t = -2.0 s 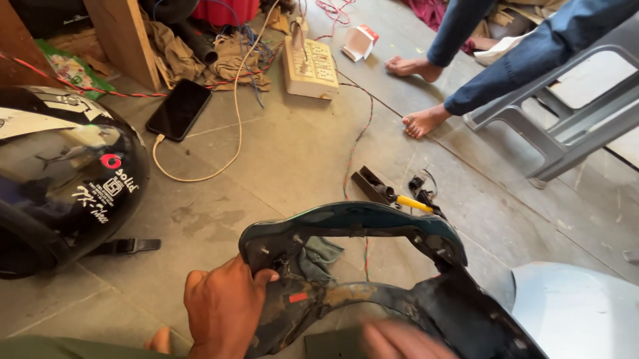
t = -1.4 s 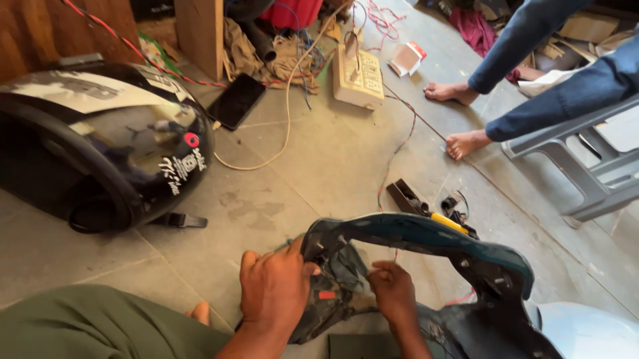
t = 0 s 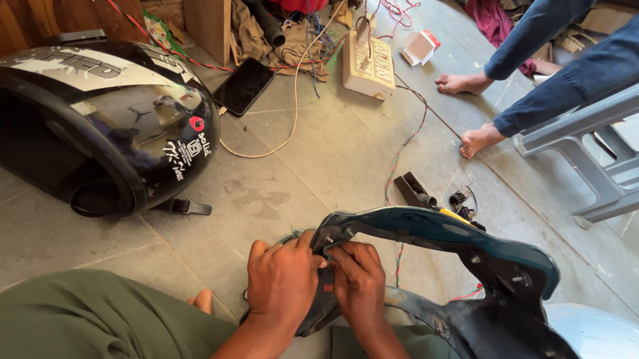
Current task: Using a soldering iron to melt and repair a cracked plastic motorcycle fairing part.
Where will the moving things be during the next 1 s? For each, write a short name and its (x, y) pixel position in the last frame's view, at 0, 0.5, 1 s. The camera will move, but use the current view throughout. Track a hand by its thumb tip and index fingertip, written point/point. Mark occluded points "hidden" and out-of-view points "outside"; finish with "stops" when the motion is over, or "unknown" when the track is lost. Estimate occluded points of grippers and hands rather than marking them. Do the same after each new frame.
right hand: (339, 264)/(331, 248) (341, 264)/(335, 246) (348, 269)/(346, 253)

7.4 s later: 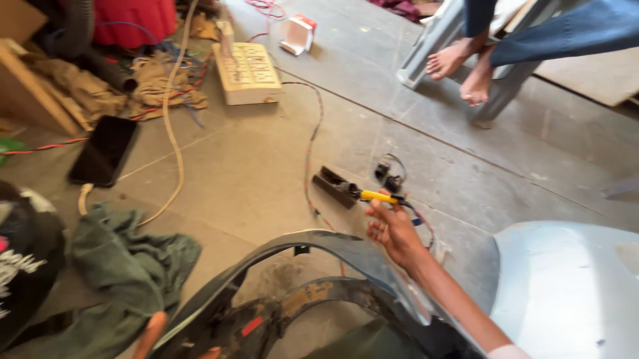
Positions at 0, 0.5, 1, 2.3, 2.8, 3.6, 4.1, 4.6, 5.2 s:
dark plastic motorcycle fairing: hidden (355, 303) (354, 319) (324, 324) (331, 319) (335, 319) (340, 319) (343, 319) (348, 321)
yellow soldering iron: (375, 196) (523, 227) hidden outside outside outside outside outside outside
right hand: (376, 205)/(378, 193) (509, 263)/(516, 246) (512, 330)/(513, 312) outside/(325, 354) outside/(329, 355) outside/(328, 358) outside outside outside

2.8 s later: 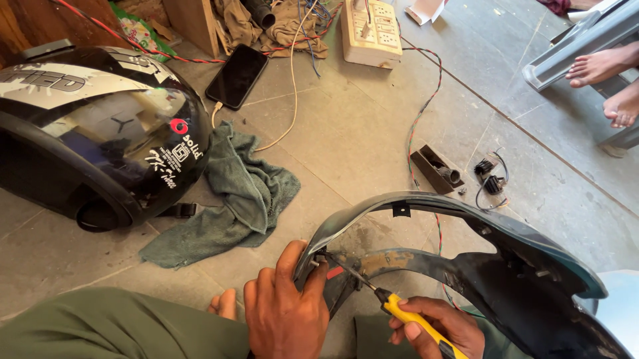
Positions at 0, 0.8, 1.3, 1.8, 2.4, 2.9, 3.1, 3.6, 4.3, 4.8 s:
dark plastic motorcycle fairing: (439, 266) (441, 268) (445, 269) (447, 271) stops
yellow soldering iron: (399, 308) (398, 309) (397, 312) (397, 313) (397, 317) (394, 319) (392, 323) (389, 324) stops
left hand: (314, 278)/(321, 263) (315, 282)/(322, 264) (315, 282)/(325, 267) (321, 282)/(323, 269) (311, 288)/(322, 268) stops
right hand: (411, 320)/(407, 306) (409, 322)/(405, 307) (407, 326)/(403, 311) (404, 327)/(400, 311) (406, 334)/(404, 318) (403, 336)/(400, 320) (399, 336)/(398, 324) (397, 338)/(396, 327) stops

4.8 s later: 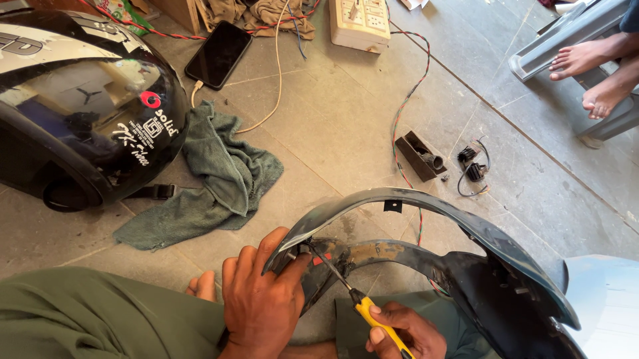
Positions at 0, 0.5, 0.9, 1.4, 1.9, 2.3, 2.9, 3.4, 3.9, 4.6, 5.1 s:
right hand: (375, 327)/(375, 315) (374, 326)/(375, 316) (375, 327)/(375, 314) (375, 326)/(375, 312) (382, 329)/(382, 315) (388, 326)/(386, 312) (390, 325)/(386, 313) (380, 325)/(380, 312) (377, 323)/(376, 312) stops

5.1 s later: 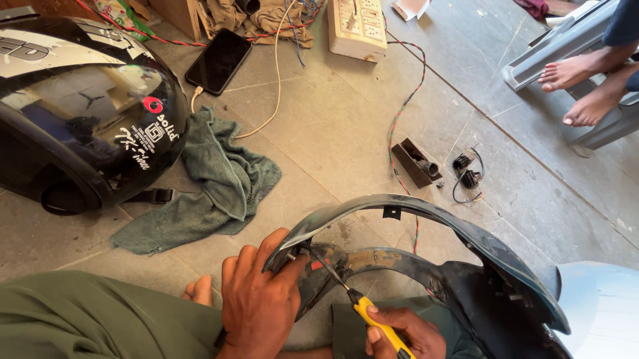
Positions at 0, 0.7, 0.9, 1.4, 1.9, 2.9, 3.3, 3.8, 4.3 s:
dark plastic motorcycle fairing: (426, 270) (427, 271) (427, 271) (423, 273) (422, 276) (444, 277) (444, 276) (451, 271) (473, 282)
yellow soldering iron: (366, 310) (368, 309) (368, 309) (370, 307) (376, 299) (392, 269) (392, 270) (388, 269) (383, 263)
left hand: (289, 279)/(303, 258) (289, 281)/(301, 260) (289, 282)/(301, 260) (289, 282)/(301, 259) (287, 285)/(302, 264) (298, 299)/(302, 291) (296, 301)/(300, 291) (298, 302)/(299, 292) (297, 294)/(305, 279)
right hand: (374, 324)/(374, 312) (376, 325)/(374, 313) (375, 324)/(374, 312) (378, 322)/(376, 312) (385, 310)/(383, 297) (415, 258)/(394, 269) (413, 254)/(394, 267) (410, 259)/(390, 264) (393, 253)/(384, 262)

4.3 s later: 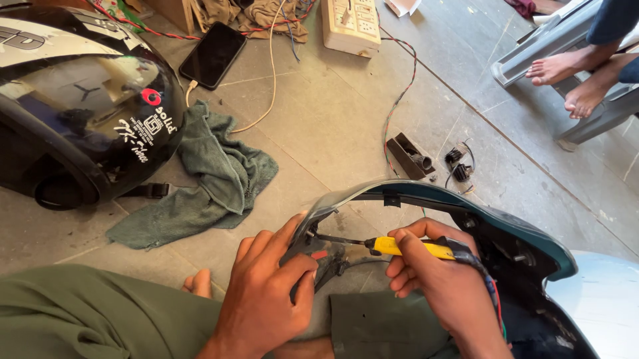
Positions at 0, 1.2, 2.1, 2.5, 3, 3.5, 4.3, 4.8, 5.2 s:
dark plastic motorcycle fairing: (479, 259) (485, 252) stops
yellow soldering iron: (389, 245) (385, 235) (386, 231) (381, 235) (386, 235) (384, 232) (382, 229) (381, 226) (390, 233)
left hand: (307, 275)/(316, 260) (308, 276)/(312, 265) (308, 275)/(303, 275) stops
right hand: (400, 235)/(391, 245) (388, 216)/(394, 238) (392, 215)/(395, 234) (383, 220)/(385, 238) (396, 222)/(394, 239) (391, 219)/(391, 235) (388, 216)/(389, 231) (382, 210)/(388, 232) (378, 231)/(374, 230)

